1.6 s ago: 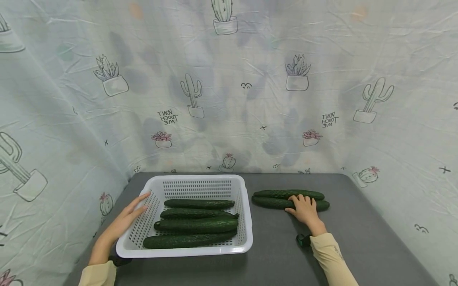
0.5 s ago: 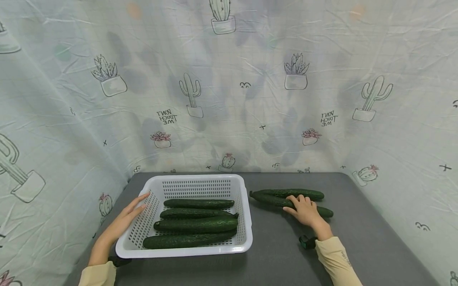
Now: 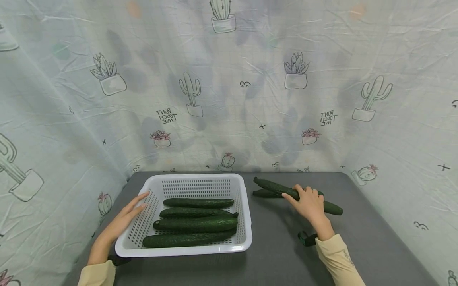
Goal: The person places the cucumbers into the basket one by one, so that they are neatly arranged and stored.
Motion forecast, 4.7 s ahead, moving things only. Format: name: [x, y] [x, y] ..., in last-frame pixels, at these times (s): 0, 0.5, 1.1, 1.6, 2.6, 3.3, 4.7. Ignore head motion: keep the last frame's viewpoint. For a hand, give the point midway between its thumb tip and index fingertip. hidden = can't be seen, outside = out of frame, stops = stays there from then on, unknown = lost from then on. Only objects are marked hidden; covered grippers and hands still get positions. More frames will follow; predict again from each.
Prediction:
long dark green cucumber: [298, 195] [294, 193] [280, 194] [261, 199] [221, 214] [206, 223] [191, 228]
left hand: [143, 199] [142, 199] [143, 200] [144, 201] [147, 208] stops
right hand: [287, 194] [282, 191] [268, 194] [249, 201] [212, 218] [195, 225] [179, 232]

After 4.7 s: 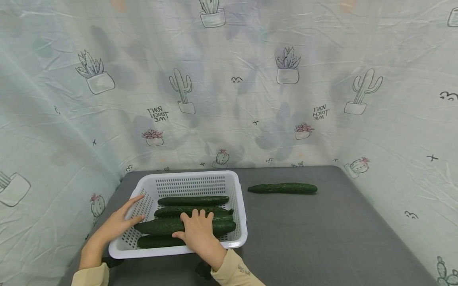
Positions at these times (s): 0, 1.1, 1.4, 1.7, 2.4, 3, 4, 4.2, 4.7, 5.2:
right hand: [174, 231] [177, 229] [182, 226] [191, 221] [215, 212] [247, 189] [268, 187] stops

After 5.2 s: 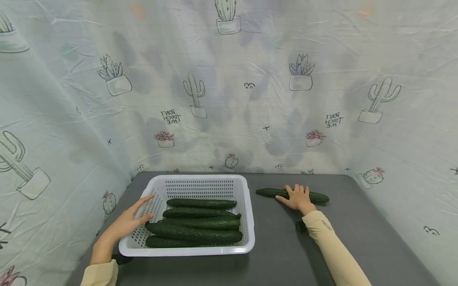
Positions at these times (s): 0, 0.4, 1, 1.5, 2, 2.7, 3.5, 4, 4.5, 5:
long dark green cucumber: [292, 195] [294, 195] [291, 186] [288, 179] [281, 178] [260, 181] [236, 192] [225, 193] [215, 196] [206, 197]
right hand: [279, 194] [280, 193] [277, 184] [274, 178] [263, 176] [242, 180] [218, 191] [207, 193] [198, 195] [189, 196]

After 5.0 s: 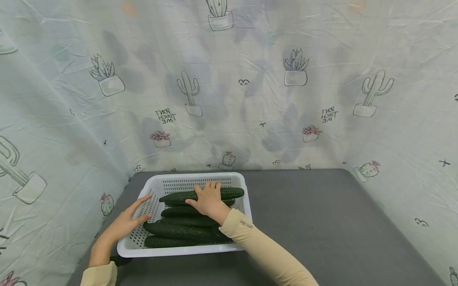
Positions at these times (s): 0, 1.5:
long dark green cucumber: [202, 195] [199, 208]
right hand: [186, 194] [189, 205]

